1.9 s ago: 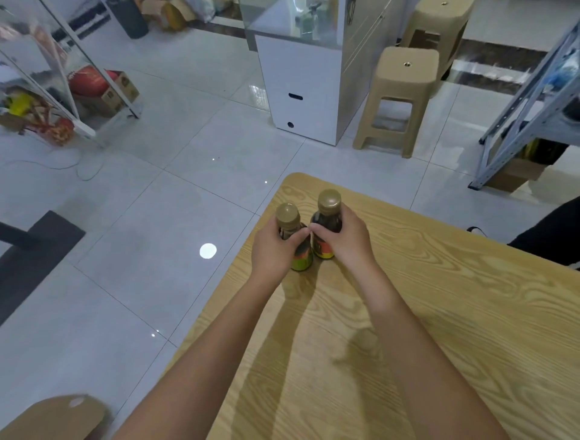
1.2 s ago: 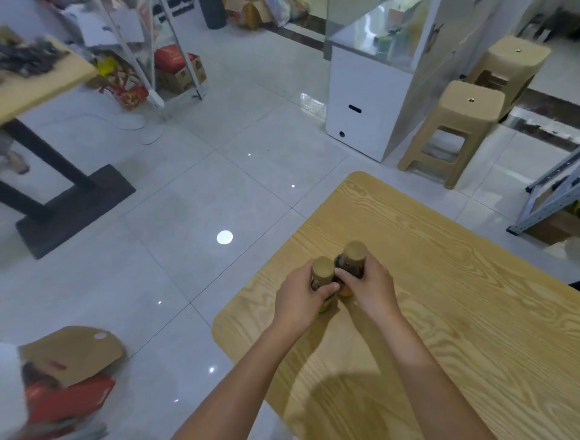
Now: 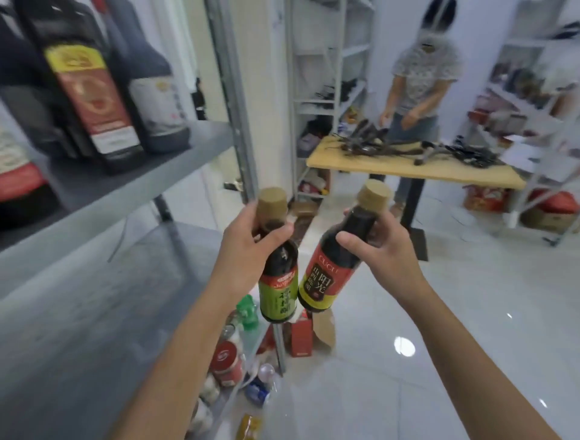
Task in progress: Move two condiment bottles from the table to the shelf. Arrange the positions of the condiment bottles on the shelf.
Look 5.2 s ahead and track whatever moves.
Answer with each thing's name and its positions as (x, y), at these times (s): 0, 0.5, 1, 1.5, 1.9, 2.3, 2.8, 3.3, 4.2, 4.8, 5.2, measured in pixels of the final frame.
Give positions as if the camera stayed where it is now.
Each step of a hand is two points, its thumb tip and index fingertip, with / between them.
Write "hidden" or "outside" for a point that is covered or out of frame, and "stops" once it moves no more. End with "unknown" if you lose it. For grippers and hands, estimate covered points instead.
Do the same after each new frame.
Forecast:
green-label vinegar bottle: (276, 259) (190, 105) (112, 60) (117, 72) (117, 72) (108, 76) (95, 73) (93, 72) (44, 80) (49, 78) (42, 81)
red-and-yellow-label vinegar bottle: (340, 251) (253, 94) (224, 65) (210, 59) (201, 57) (197, 59) (194, 60) (192, 60) (184, 61) (187, 62) (182, 66)
left hand: (291, 229)/(287, 212) (210, 57)/(190, 34) outside outside (157, 90)/(74, 31) (152, 90)/(68, 60) (138, 88)/(68, 66) (141, 93)/(55, 68) (95, 109)/(1, 88) (109, 151)/(46, 135) (137, 256)/(102, 244)
right hand: (334, 236)/(346, 214) (248, 70)/(241, 53) (204, 27)/(208, 15) (193, 25)/(191, 14) (181, 113)/(196, 69) (185, 120)/(186, 72) (186, 118)/(180, 80) (184, 130)/(183, 89) (181, 131)/(182, 106) (185, 125)/(198, 116) (200, 215)/(196, 190)

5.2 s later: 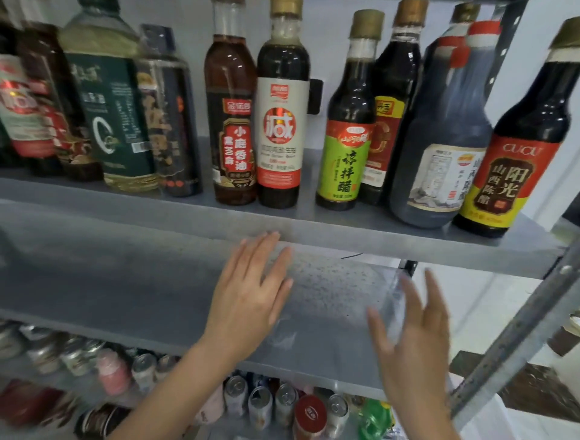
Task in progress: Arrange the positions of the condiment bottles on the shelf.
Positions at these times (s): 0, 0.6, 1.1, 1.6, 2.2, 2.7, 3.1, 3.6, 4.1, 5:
left hand: (285, 275)/(282, 246) outside outside outside outside outside outside outside outside outside
right hand: (370, 300)/(402, 274) outside outside outside outside outside outside outside outside outside

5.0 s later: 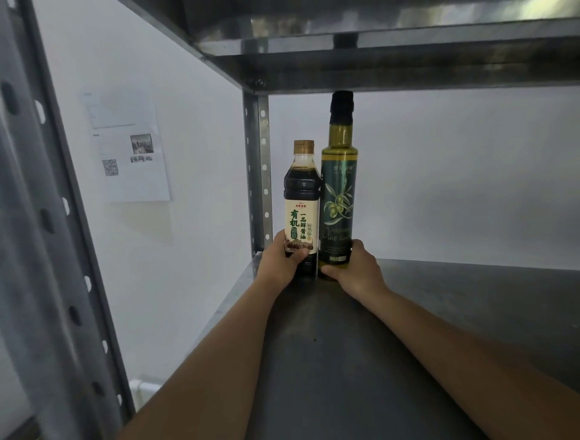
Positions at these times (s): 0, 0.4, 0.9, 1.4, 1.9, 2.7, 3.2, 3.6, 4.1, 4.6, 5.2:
tall green olive oil bottle: (338, 189) (337, 187) (349, 191) (349, 191) (349, 191) (349, 191) (349, 191) (349, 191) (349, 191) (349, 191) (343, 190)
mint-capped sauce bottle: outside outside outside outside outside (382, 248) (331, 230) (318, 227) (301, 224) stops
tall green olive oil bottle: outside outside outside outside outside (445, 196) (386, 188) (413, 186) (430, 186) (434, 192) (434, 192)
left hand: (303, 248)/(295, 231) (302, 267)/(283, 253) (362, 357)/(350, 319) outside outside (395, 324)/(369, 269) (341, 290)/(325, 253) (326, 278)/(307, 252) (309, 274)/(288, 255) stops
right hand: (322, 266)/(342, 243) (324, 272)/(344, 252) (411, 402)/(395, 346) outside outside (414, 333)/(436, 280) (362, 293)/(387, 261) (386, 282)/(414, 256) (404, 278)/(434, 256) (335, 266)/(354, 240) (322, 264)/(347, 249)

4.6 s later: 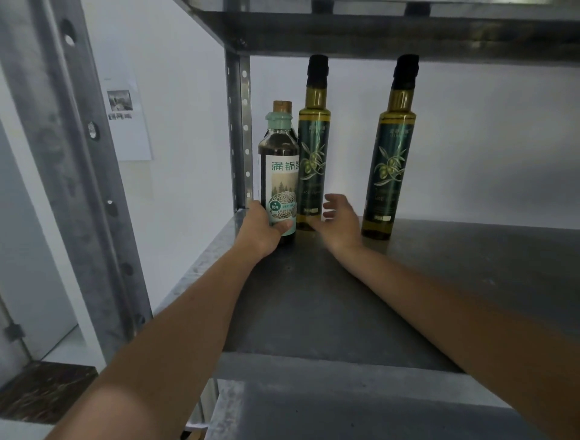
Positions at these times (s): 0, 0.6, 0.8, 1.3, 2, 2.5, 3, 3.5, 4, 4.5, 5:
small cream-label soy sauce bottle: (282, 122) (282, 122) (282, 122) (282, 122) (280, 164) (270, 164) stops
tall green olive oil bottle: (314, 145) (316, 147) (333, 150) (359, 152) (359, 151) (359, 151) (359, 151) (359, 152) (351, 152) (351, 149) (357, 149)
mint-capped sauce bottle: (279, 179) (280, 180) (279, 181) (307, 181) (312, 178) (306, 175) stops
left hand: (286, 220)/(269, 207) (286, 220)/(269, 207) (287, 221)/(268, 208) (310, 226)/(294, 202) (286, 210)/(266, 193) (279, 205)/(261, 188) (280, 209)/(262, 190) (367, 230)/(338, 207) (351, 222)/(328, 211) (350, 222)/(328, 211) (382, 276)/(365, 274)
right hand: (308, 215)/(325, 194) (298, 215)/(319, 204) (312, 220)/(336, 206) (331, 225)/(358, 209) (306, 222)/(324, 222) (291, 214)/(315, 212) (292, 215)/(313, 208) (397, 231)/(425, 213) (361, 224)/(376, 204) (358, 226)/(374, 206) (411, 276)/(407, 265)

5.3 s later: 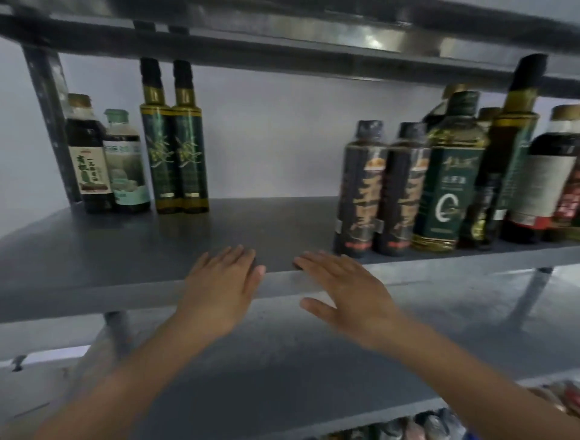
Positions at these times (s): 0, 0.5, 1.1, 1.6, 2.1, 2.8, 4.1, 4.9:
black bottle with gold characters: (362, 189) (359, 188) (296, 176) (250, 166) (232, 165) (222, 165) stops
black bottle with gold characters: (402, 190) (402, 188) (331, 177) (279, 166) (261, 165) (251, 165) stops
green-label camellia oil bottle: (450, 174) (450, 174) (450, 174) (450, 174) (450, 174) (450, 174) (450, 174) (438, 171)
small black-capped spice jar: (481, 211) (481, 211) (481, 211) (481, 211) (481, 211) (481, 211) (481, 211) (462, 210)
left hand: (264, 260)/(254, 241) (370, 242)/(345, 219) (301, 224)/(294, 207) (255, 205)/(249, 196) (237, 205)/(233, 197) (227, 196)/(214, 188) (450, 241)/(407, 206) (435, 232)/(404, 204)
right hand: (297, 295)/(292, 253) (392, 245)/(394, 225) (320, 226)/(332, 209) (270, 206)/(285, 194) (254, 205)/(269, 192) (241, 206)/(264, 194) (503, 226)/(515, 207) (450, 236)/(455, 208)

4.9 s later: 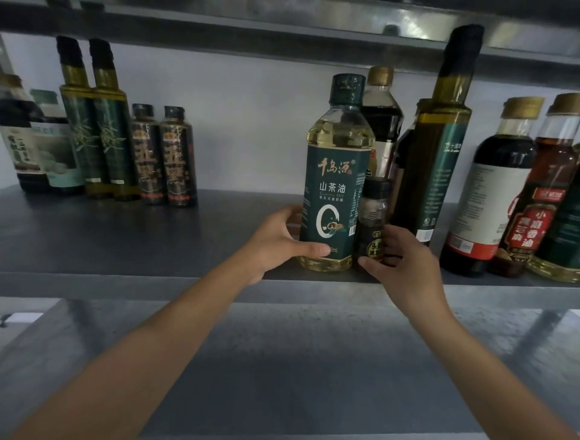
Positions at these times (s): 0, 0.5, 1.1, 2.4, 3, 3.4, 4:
green-label camellia oil bottle: (336, 177) (280, 172) (48, 152) (10, 137) stops
small black-capped spice jar: (372, 227) (318, 224) (107, 198) (60, 172) stops
large white-label soy sauce bottle: (382, 141) (382, 141) (382, 141) (382, 141) (382, 141) (382, 141) (363, 161)
left hand: (331, 251)/(316, 212) (289, 252)/(275, 209) (77, 227)/(79, 187) (38, 194)/(45, 175) (9, 242)/(22, 222) (209, 251)/(213, 228) (369, 227)/(354, 203)
right hand: (358, 257)/(374, 223) (309, 261)/(319, 226) (106, 234)/(124, 203) (60, 197)/(85, 180) (45, 242)/(74, 222) (227, 296)/(226, 255) (402, 253)/(425, 229)

